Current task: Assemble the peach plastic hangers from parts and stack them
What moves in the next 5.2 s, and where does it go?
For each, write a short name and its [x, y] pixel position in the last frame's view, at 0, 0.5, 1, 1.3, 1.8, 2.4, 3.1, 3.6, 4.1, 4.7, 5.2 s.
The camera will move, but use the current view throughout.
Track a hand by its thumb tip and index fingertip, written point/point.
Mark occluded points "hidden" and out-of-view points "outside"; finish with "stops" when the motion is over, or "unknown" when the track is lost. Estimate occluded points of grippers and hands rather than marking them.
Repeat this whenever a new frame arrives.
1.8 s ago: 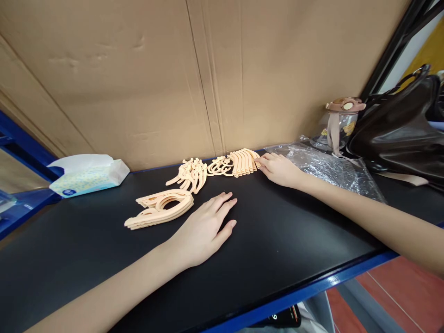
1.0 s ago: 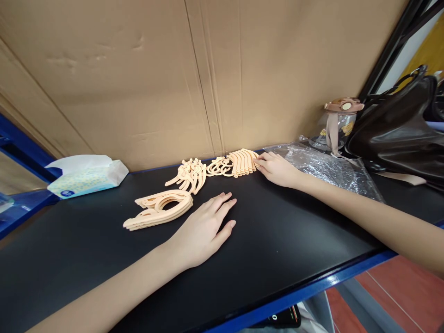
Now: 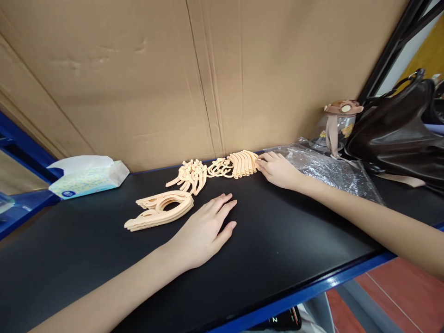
long curved peach hanger arm: hidden [253, 157] [256, 156] [258, 156] [266, 171] [239, 200] [235, 206] [234, 201] stops
long curved peach hanger arm: hidden [255, 155] [258, 154] [260, 155] [269, 169] [241, 196] [234, 202] [234, 196] [233, 194] stops
left hand: [234, 223]/[236, 203] [235, 224]/[237, 203] [234, 223]/[237, 203] [234, 223]/[237, 203] [234, 223]/[236, 203] [233, 222]/[237, 195] [226, 213]/[233, 203] [225, 214]/[230, 199] stops
right hand: [261, 167]/[256, 164] [260, 168]/[259, 166] [259, 168]/[260, 165] [262, 165]/[263, 163] [256, 185]/[268, 189] [253, 218]/[253, 220] [245, 202]/[245, 202] [245, 197]/[241, 196] [238, 188]/[233, 185] [221, 177]/[223, 176] [223, 174]/[224, 175]

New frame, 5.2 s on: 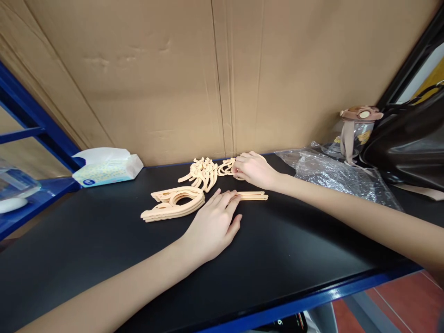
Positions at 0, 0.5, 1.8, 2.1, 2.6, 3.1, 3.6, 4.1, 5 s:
peach hanger hook: [231, 167] [234, 160] [258, 201] [259, 210] [263, 210] stops
left hand: [239, 214]/[242, 197] [239, 214]/[241, 197] [252, 217]/[247, 219] [249, 220]/[245, 227] [240, 220]/[250, 222] [242, 214]/[247, 215] [219, 178]/[202, 182] [220, 179]/[206, 181] [228, 236]/[213, 236]
right hand: [236, 172]/[237, 174] [241, 149]/[236, 153] [256, 187]/[252, 190] [262, 182]/[253, 188] [259, 186]/[253, 191] [258, 187]/[253, 192] [258, 186]/[253, 192] [260, 184]/[255, 190] [261, 188]/[256, 193]

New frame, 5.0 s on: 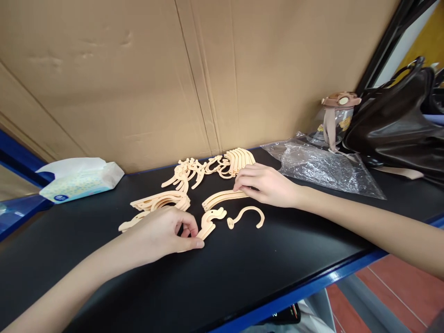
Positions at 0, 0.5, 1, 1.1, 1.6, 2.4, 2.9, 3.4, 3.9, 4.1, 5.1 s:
long curved peach hanger arm: [225, 198] [225, 198] [225, 198] [225, 198] [225, 198] [232, 199] [233, 192] [219, 212] [220, 212] [221, 212] [196, 189]
peach hanger hook: [248, 208] [248, 208] [242, 213] [241, 216] [251, 177] [244, 179] [247, 172] [243, 186] [241, 187] [241, 189] [238, 194]
short notched peach hanger clip: [207, 220] [205, 224] [201, 230] [201, 230] [201, 230] [201, 230] [201, 230] [201, 230] [201, 230] [201, 230] hidden
short notched peach hanger clip: [207, 229] [204, 235] [202, 241] stops
left hand: [208, 243]/[194, 244] [205, 240]/[189, 240] [204, 210]/[204, 211] [204, 209]/[205, 209] [206, 209]/[204, 214] [212, 204]/[202, 213] [203, 196]/[197, 200] [206, 203]/[201, 207] [203, 211]/[210, 210] [206, 211]/[208, 211] [195, 219]/[217, 209]
right hand: [241, 188]/[237, 193] [240, 197]/[233, 200] [244, 213]/[247, 212] [246, 210]/[253, 212] [249, 180]/[245, 181] [245, 178]/[247, 171] [248, 168]/[256, 165] [242, 181]/[236, 187] [239, 183]/[234, 189] [239, 185]/[234, 190] [234, 190]/[231, 195]

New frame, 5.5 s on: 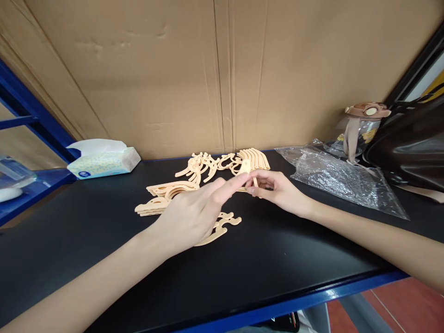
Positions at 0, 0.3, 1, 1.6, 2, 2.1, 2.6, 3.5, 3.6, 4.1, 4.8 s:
long curved peach hanger arm: [234, 180] [235, 202] [238, 207] [238, 206] [237, 203] [237, 203] [233, 203] [236, 206] [236, 206] [235, 206] [232, 210]
peach hanger hook: [255, 183] [248, 177] [243, 174] [254, 172] [250, 180] stops
left hand: [216, 198]/[240, 178] [238, 208]/[220, 209] [238, 212]/[227, 212] [232, 211]/[230, 210] [235, 209]/[230, 209] [234, 209]/[231, 209] [230, 206]/[224, 209] [233, 209]/[225, 213] [232, 209]/[226, 213] [233, 210]/[225, 212] [234, 212]/[221, 219]
right hand: [249, 190]/[243, 185] [253, 180]/[242, 175] [250, 186]/[242, 181] [255, 185]/[254, 173] [251, 191]/[248, 183] [249, 194]/[246, 186] [253, 188]/[248, 175] [252, 190]/[248, 182] [250, 191]/[245, 185] [247, 196]/[246, 197] [248, 197]/[240, 196]

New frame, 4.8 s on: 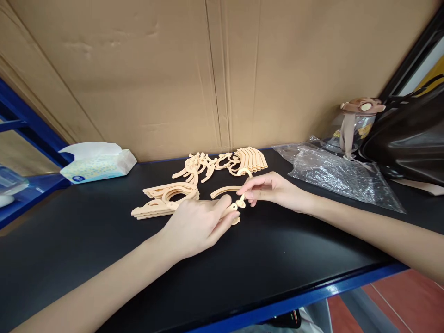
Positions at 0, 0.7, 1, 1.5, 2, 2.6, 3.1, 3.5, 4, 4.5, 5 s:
long curved peach hanger arm: [230, 210] [236, 214] [236, 214] [236, 211] [235, 210] [235, 209] [220, 215] [213, 221] [213, 223] [212, 224] [210, 226]
long curved peach hanger arm: [228, 189] [228, 189] [228, 189] [228, 189] [228, 189] [228, 189] [228, 189] [239, 190] [242, 188] [248, 180] [247, 199]
peach hanger hook: [248, 179] [245, 184] [245, 183] [248, 178] [248, 178] [247, 179] [235, 174] [224, 176] [222, 179] [226, 181] [226, 181]
left hand: [232, 212]/[219, 220] [236, 217]/[233, 220] [236, 219]/[231, 220] [236, 215]/[227, 221] [235, 214]/[225, 221] [234, 213]/[226, 220] [238, 203]/[234, 211] [234, 196]/[234, 209] [232, 201]/[235, 207] [233, 201]/[237, 198] [232, 203]/[239, 206]
right hand: [246, 196]/[238, 196] [246, 202]/[241, 205] [245, 203]/[242, 206] [243, 199]/[242, 202] [242, 199]/[241, 202] [242, 200]/[241, 204] [252, 181]/[247, 174] [249, 188]/[243, 190] [252, 182]/[247, 184] [246, 185]/[243, 183] [243, 205]/[243, 208]

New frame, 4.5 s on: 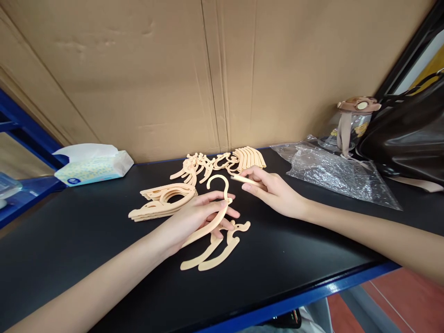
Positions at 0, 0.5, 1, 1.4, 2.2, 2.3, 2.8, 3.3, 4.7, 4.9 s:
long curved peach hanger arm: [210, 226] [208, 228] [209, 228] [209, 228] [211, 228] [211, 229] [211, 231] [233, 216] [248, 210] [241, 211]
long curved peach hanger arm: [246, 180] [245, 200] [243, 202] [242, 205] [246, 203] [245, 203] [248, 187] [234, 184] [241, 187] [240, 187]
peach hanger hook: [224, 181] [224, 181] [226, 181] [226, 182] [229, 180] [229, 181] [227, 183] [228, 190] [248, 192] hidden
short notched peach hanger clip: [207, 252] [207, 252] [207, 252] [207, 252] [207, 252] [207, 252] [207, 252] hidden [212, 223] hidden
left hand: [231, 202]/[235, 198] [230, 204]/[237, 207] [233, 202]/[238, 207] [232, 204]/[236, 205] [235, 203]/[241, 211] [236, 203]/[239, 215] [241, 207]/[234, 221] [247, 221]/[243, 214] [224, 215]/[214, 213] [220, 217]/[213, 223]
right hand: [245, 186]/[241, 184] [242, 206]/[241, 208] [241, 209]/[239, 204] [239, 211]/[241, 205] [240, 211]/[241, 210] [241, 211]/[241, 209] [243, 200]/[236, 193] [242, 195]/[242, 199] [255, 193]/[258, 193] [247, 212]/[251, 209]

